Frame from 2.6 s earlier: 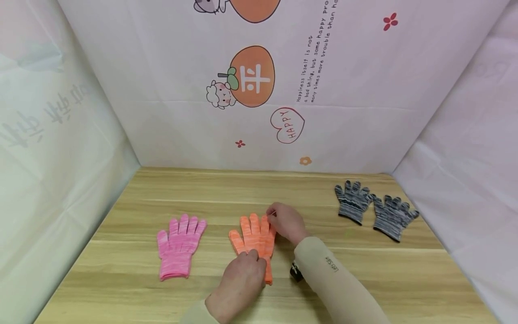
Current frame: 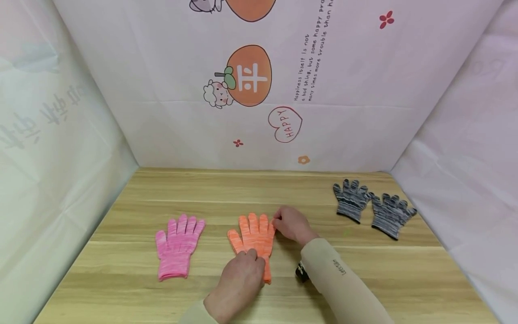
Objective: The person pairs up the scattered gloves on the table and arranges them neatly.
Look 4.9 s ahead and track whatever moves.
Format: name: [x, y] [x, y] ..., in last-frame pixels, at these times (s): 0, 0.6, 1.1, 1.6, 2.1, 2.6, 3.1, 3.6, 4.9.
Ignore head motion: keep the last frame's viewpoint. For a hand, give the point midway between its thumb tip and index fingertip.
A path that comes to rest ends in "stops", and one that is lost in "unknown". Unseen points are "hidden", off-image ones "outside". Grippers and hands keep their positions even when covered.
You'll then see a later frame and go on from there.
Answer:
right hand: [280, 222] [282, 220] [279, 226] [279, 223] [272, 216] [271, 217] [270, 218] [272, 217] [273, 213]

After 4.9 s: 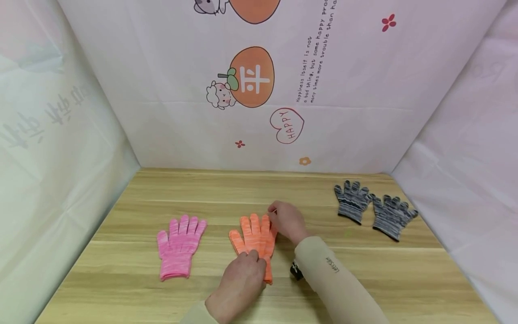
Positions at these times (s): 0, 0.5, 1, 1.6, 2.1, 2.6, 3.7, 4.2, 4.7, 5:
left hand: [264, 276] [265, 277] [266, 278] [266, 277] [267, 278] [267, 278] [264, 278] [257, 269] [240, 235] [239, 233]
right hand: [274, 213] [277, 216] [259, 214] [260, 217] [260, 216] [259, 216] [267, 231] [264, 265] stops

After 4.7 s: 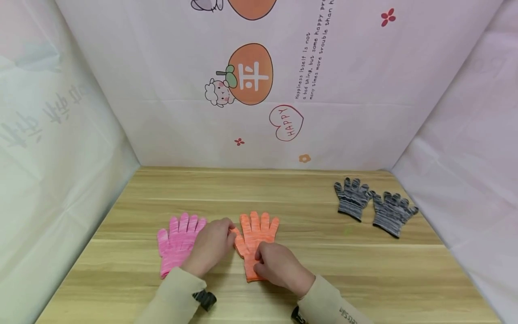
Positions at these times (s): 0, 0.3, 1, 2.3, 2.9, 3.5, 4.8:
left hand: [239, 233] [239, 231] [238, 228] [243, 247] [243, 246] [238, 233] [249, 217]

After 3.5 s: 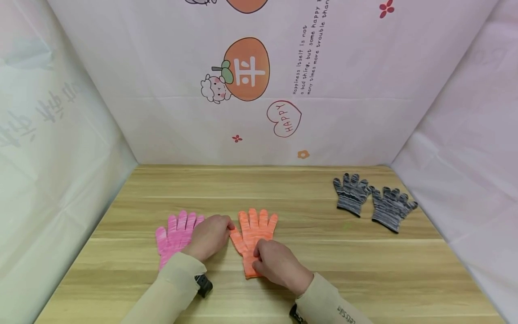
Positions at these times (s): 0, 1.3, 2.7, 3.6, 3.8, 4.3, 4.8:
orange knit glove pair: [255, 240] [256, 240] [254, 240] [253, 241] [254, 241] [249, 241] [242, 241]
left hand: [236, 231] [248, 214] [244, 262] [263, 274] [265, 278] [255, 271] [245, 268]

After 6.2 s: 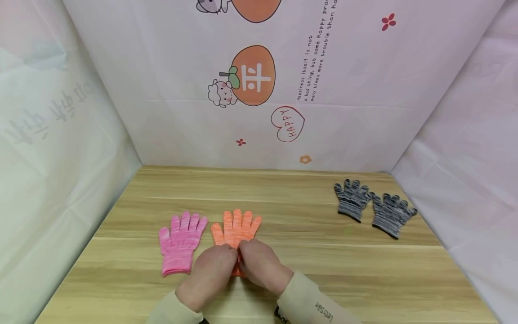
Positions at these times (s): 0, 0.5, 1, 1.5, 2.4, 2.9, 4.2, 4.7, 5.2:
right hand: [246, 260] [247, 260] [247, 260] [245, 260] [302, 218] [334, 209] [367, 214] [363, 217] [362, 216]

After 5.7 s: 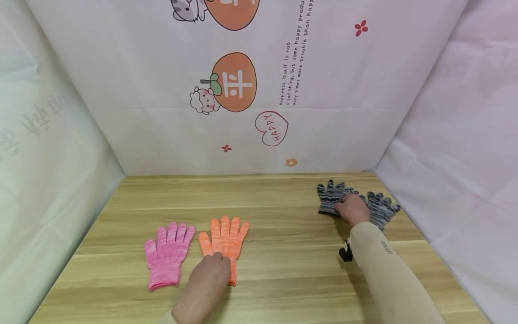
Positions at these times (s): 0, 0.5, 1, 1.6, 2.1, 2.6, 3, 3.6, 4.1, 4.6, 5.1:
gray and black striped knit glove: [333, 198] [325, 198] [311, 197] [293, 211] [284, 228] [280, 243] [280, 246] stops
right hand: [346, 209] [336, 204] [324, 202] [306, 214] [297, 234] [293, 246] [294, 253] [300, 260] [299, 247] [295, 251] [291, 254]

